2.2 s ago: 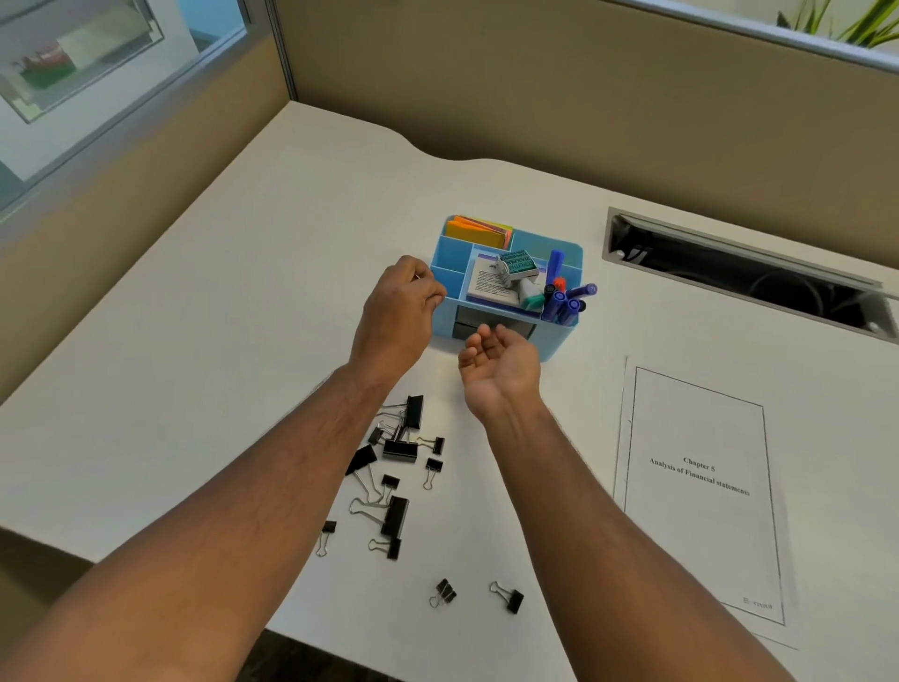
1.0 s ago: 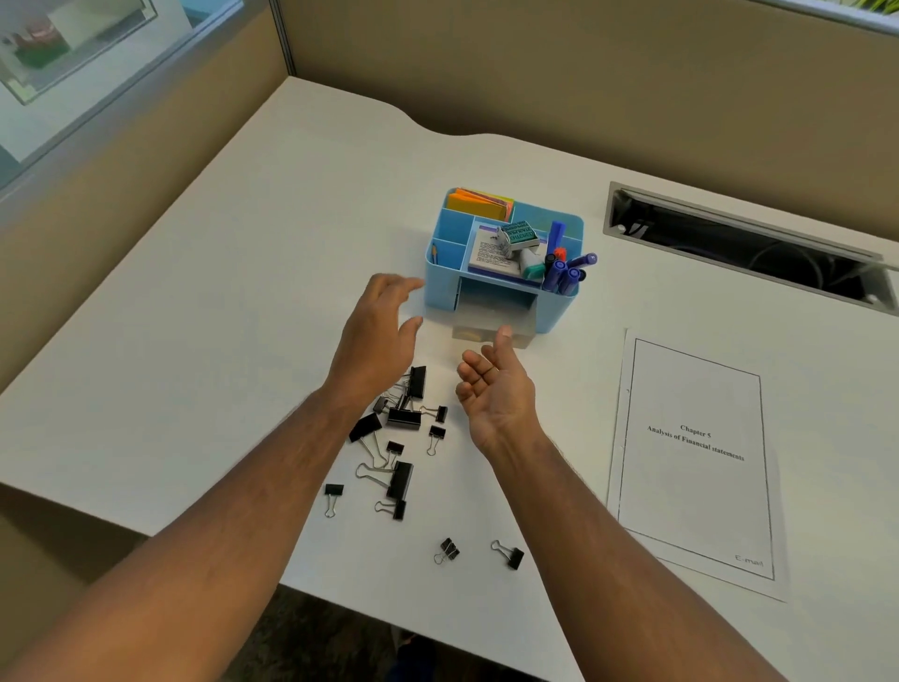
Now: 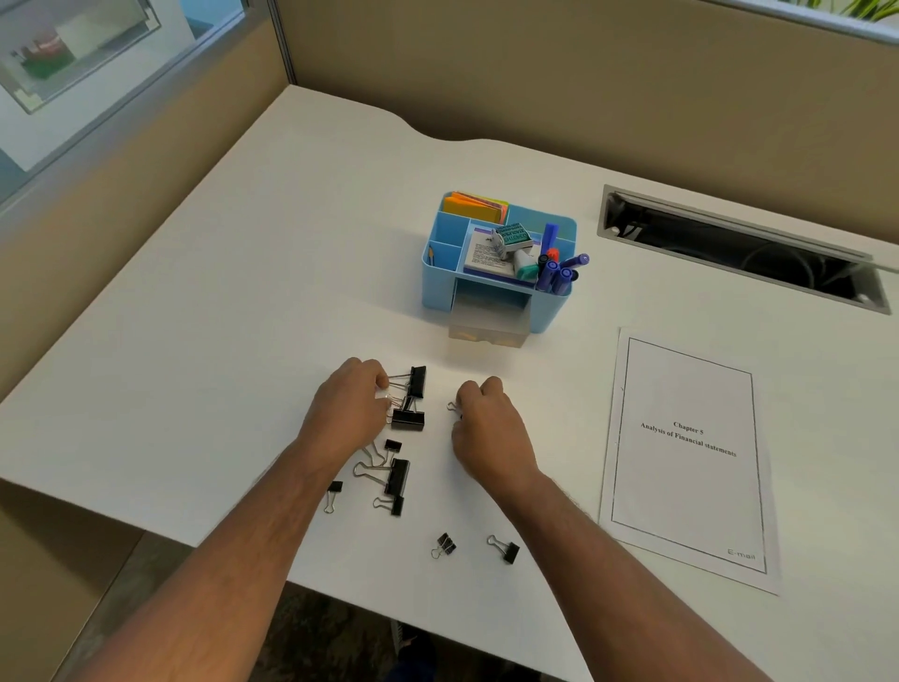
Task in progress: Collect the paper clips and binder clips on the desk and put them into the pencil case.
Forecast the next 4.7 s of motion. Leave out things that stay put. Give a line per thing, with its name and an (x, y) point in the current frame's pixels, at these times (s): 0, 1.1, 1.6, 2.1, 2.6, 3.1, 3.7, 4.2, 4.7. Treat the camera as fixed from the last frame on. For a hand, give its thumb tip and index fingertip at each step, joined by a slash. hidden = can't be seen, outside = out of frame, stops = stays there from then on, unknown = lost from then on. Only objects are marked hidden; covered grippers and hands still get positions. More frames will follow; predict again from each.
small black binder clip: (458, 409) (486, 295) (493, 322) stops
small black binder clip: (445, 543) (445, 543) (445, 543) (445, 543) (459, 467) (473, 386) hidden hidden hidden
small black binder clip: (510, 553) (510, 553) (510, 553) (510, 553) (507, 551) (520, 384) (504, 317) hidden hidden
left hand: (385, 400)/(385, 388) (453, 306)/(459, 301) (491, 296)/(488, 289) (479, 448)/(482, 441) (454, 548)/(461, 541) (483, 386)/(484, 380) (494, 306)/(490, 288) (371, 405)/(378, 395) (345, 501)/(353, 481)
right hand: (478, 421)/(468, 412) (490, 298)/(488, 285) (500, 319)/(495, 297) (491, 486)/(506, 471) (501, 550)/(513, 539) (518, 387)/(512, 374) (506, 313)/(510, 300) (418, 451)/(392, 442) (422, 452)/(390, 449)

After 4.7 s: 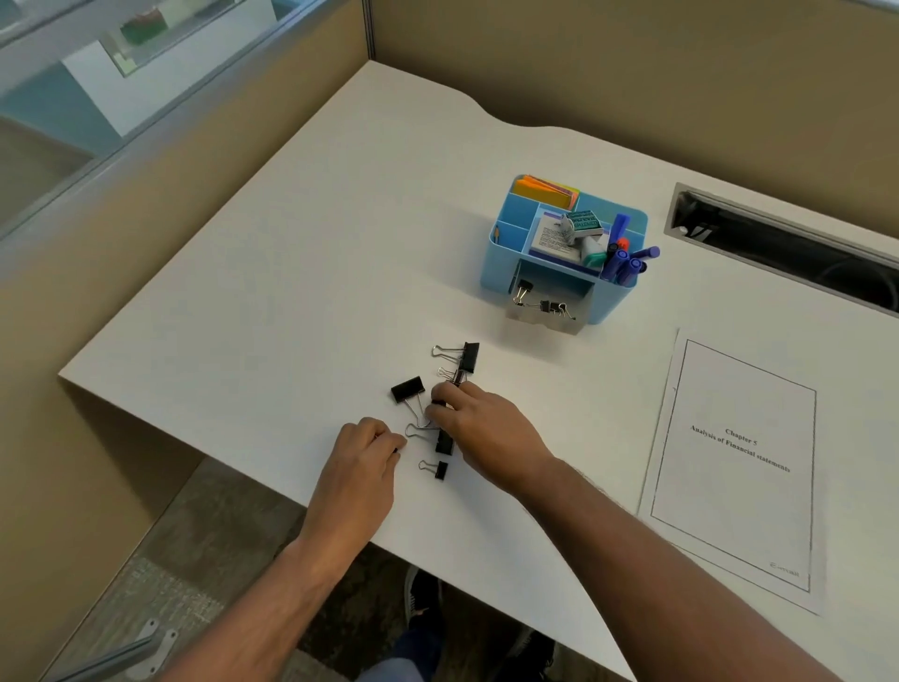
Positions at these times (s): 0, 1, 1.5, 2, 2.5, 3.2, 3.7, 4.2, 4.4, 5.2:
large black binder clip: (466, 390) (466, 390) (466, 390) (492, 416) (497, 410) (478, 411) (502, 420) stops
small black binder clip: (437, 406) (576, 298) hidden hidden hidden hidden hidden hidden hidden hidden
small black binder clip: (395, 449) (561, 290) (545, 288) (545, 288) (545, 288) (545, 288) (545, 288) (545, 288) (545, 288) hidden
small black binder clip: (441, 470) (441, 470) (441, 470) (441, 470) (441, 470) (441, 470) (441, 470) (441, 472) (444, 476) (557, 285)
small black binder clip: (458, 377) (458, 377) (458, 377) (458, 377) (485, 406) (511, 392) (530, 382) (544, 360) (551, 348) (599, 291)
left hand: (393, 458)/(402, 441) (563, 290)/(565, 277) (462, 306)/(472, 302) (458, 376)/(456, 372) (476, 402)/(470, 403) (467, 402)/(463, 402) (464, 488)/(445, 467) (439, 481)/(438, 470) (433, 485)/(439, 481) (564, 289)/(555, 273)
right hand: (470, 422)/(440, 416) (581, 300)/(578, 292) (511, 351)/(506, 334) (500, 419)/(491, 407) (509, 416)/(504, 404) (477, 419)/(481, 412) (515, 385)/(516, 380) (527, 365)/(526, 359) (532, 353)/(533, 349) (584, 294)/(587, 277)

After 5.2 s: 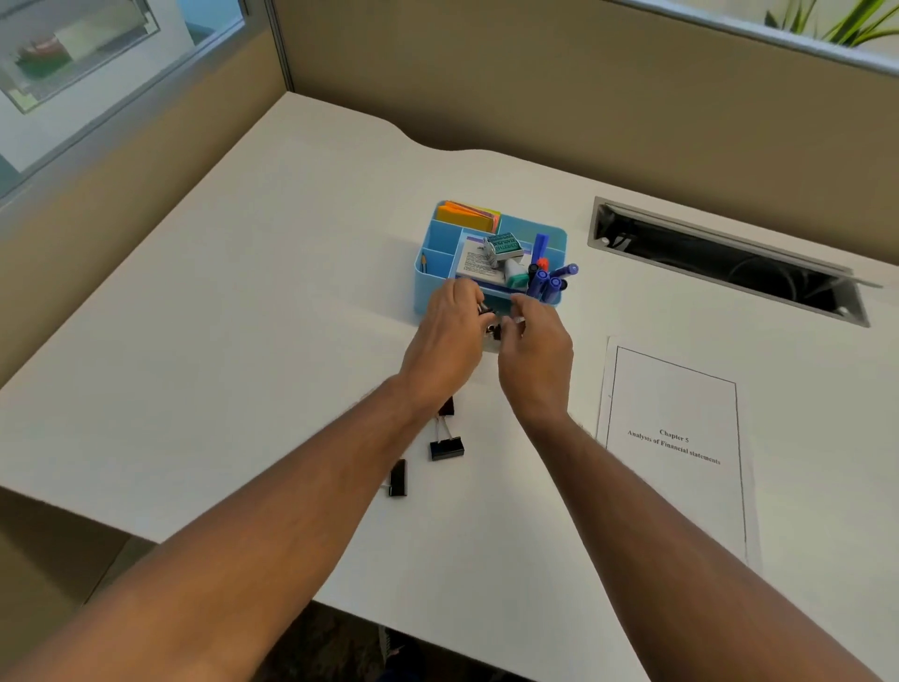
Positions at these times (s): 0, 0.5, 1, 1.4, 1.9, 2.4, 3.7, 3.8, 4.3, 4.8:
translucent upper organizer drawer: (490, 330) (478, 320) (481, 303) stops
translucent lower organizer drawer: hidden hidden (478, 316) (477, 316) (470, 337) stops
large black binder clip: (447, 405) (447, 405) (447, 405) (447, 405) (447, 405) (443, 398) (482, 345) (482, 345) hidden hidden
large black binder clip: (447, 449) (447, 449) (447, 449) (447, 449) (447, 449) (447, 449) (448, 452) (447, 449) (483, 354) hidden
large black binder clip: (346, 429) (346, 429) (346, 429) (346, 429) (346, 429) (345, 429) (472, 320) stops
large black binder clip: (398, 478) (398, 478) (398, 478) (398, 478) (398, 478) (398, 478) (398, 478) (396, 483) (453, 349) hidden
left hand: (491, 313)/(480, 297) (457, 331)/(440, 272) (452, 290)/(438, 266) (450, 292)/(437, 270) (435, 306)/(433, 267) (355, 437)/(353, 417) (429, 487)/(430, 439) (415, 513)/(426, 462) (466, 360)/(462, 328) (452, 345)/(452, 327)
right hand: (509, 316)/(512, 299) (500, 341)/(555, 303) (482, 344)/(493, 326) (467, 346)/(481, 310) (460, 372)/(465, 346) (445, 411)/(447, 391) (444, 461)/(451, 426) (447, 458)/(448, 428) (480, 363)/(485, 350) (498, 363)/(503, 348)

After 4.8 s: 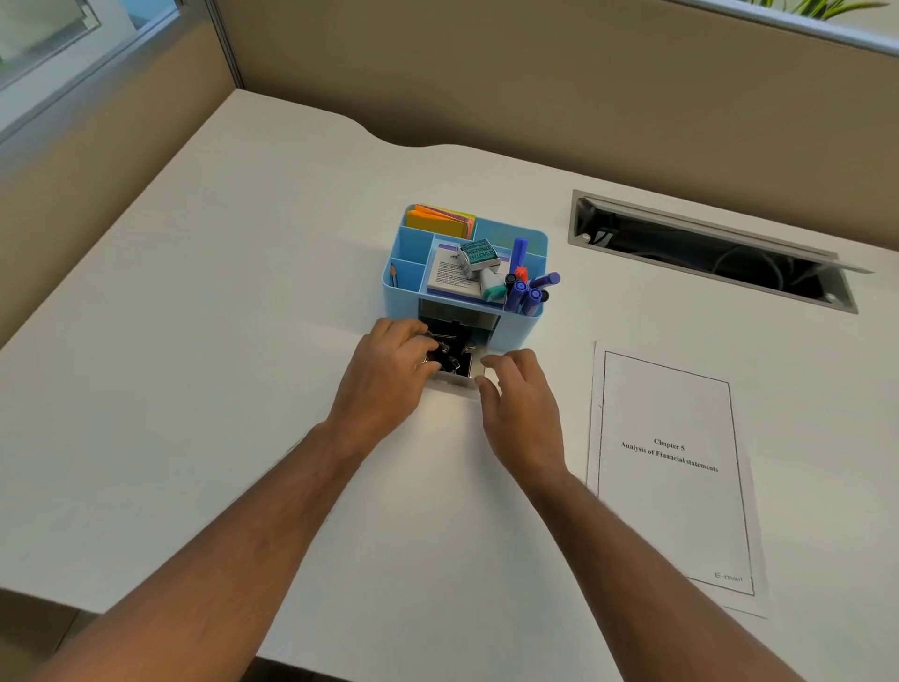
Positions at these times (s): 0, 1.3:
translucent lower organizer drawer: (452, 363) (458, 329)
left hand: (429, 364)/(428, 344) (418, 324)/(405, 288)
right hand: (479, 381)/(485, 364) (439, 366)/(458, 332)

